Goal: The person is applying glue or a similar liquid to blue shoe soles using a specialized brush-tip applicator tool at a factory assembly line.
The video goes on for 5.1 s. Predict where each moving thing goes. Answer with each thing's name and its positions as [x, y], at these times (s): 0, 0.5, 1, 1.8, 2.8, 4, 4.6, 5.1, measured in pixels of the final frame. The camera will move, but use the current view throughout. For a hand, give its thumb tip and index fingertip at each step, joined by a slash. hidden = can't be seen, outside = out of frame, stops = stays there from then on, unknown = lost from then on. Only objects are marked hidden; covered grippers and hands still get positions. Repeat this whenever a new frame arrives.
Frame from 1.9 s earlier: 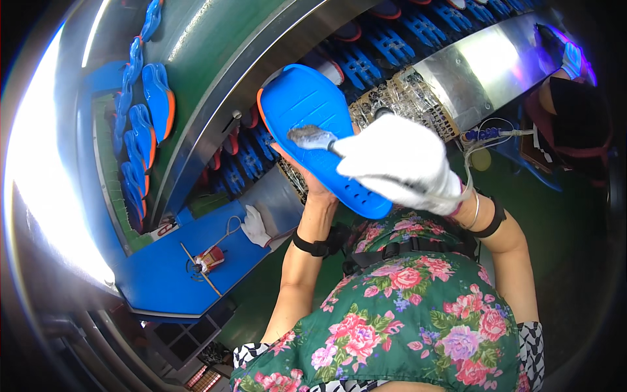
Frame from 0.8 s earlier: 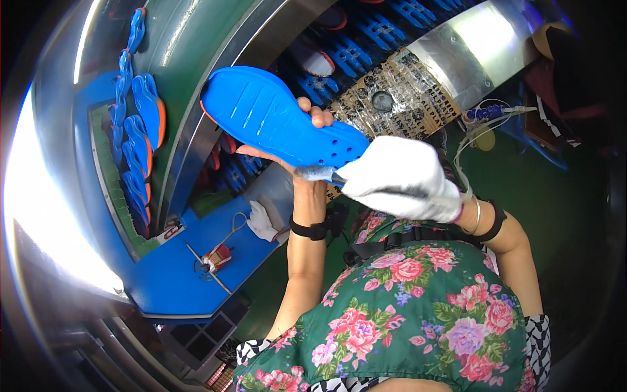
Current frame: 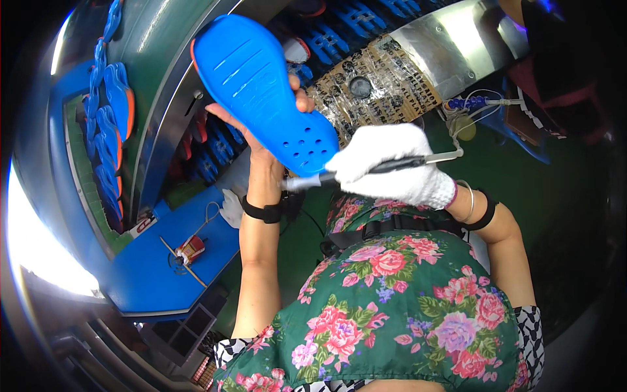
blue shoe sole with orange trim: [263, 98] [289, 98] [313, 98] [332, 94] [318, 92] [283, 60] [294, 63] [318, 66]
glue brush applicator with tube: [348, 174] [340, 167] [344, 176] [371, 127] [320, 98] [349, 108] [371, 129] [364, 151]
left hand: [200, 116]/[276, 63] [218, 87]/[311, 63] [264, 58]/[336, 71] [270, 105]/[313, 86] [298, 115]/[336, 88] [252, 85]/[324, 42] [251, 94]/[319, 51] [268, 84]/[346, 66]
right hand: [348, 186]/[346, 176] [353, 181]/[341, 170] [352, 186]/[343, 184] [373, 141]/[365, 128] [352, 118]/[330, 93] [356, 130]/[347, 120] [372, 144]/[368, 133] [372, 173]/[360, 167]

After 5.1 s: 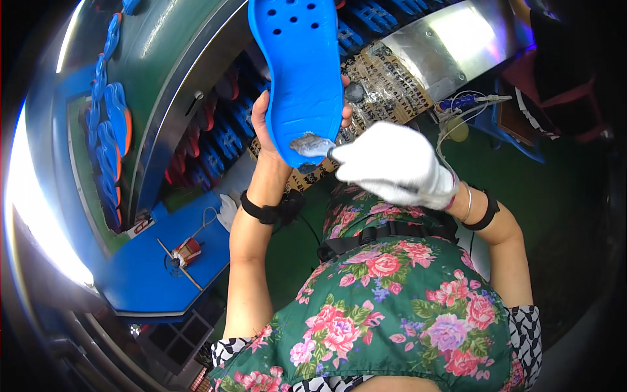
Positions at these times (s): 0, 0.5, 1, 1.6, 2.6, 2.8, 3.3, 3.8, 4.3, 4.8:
blue shoe sole with orange trim: [304, 73] [326, 72] [314, 64] [327, 80] [259, 85] [134, 111] [126, 130] [122, 133] [116, 98] [116, 98]
glue brush applicator with tube: [348, 157] [354, 172] [347, 140] [371, 25] [367, 137] [352, 114] [350, 127] [350, 132] [384, 104] [403, 84]
left hand: [254, 92]/[333, 72] [268, 84]/[347, 70] [254, 72]/[341, 60] [284, 77]/[351, 71] [203, 113]/[274, 75] [110, 167]/[141, 84] [122, 133]/[124, 131] [124, 118]/[107, 136] unknown
right hand: [356, 178]/[342, 173] [370, 192]/[347, 188] [354, 152]/[349, 143] [380, 44]/[363, 30] [372, 153]/[367, 141] [363, 119]/[352, 106] [355, 129]/[348, 118] [353, 136]/[346, 125] [382, 109]/[375, 102] [403, 86]/[397, 80]

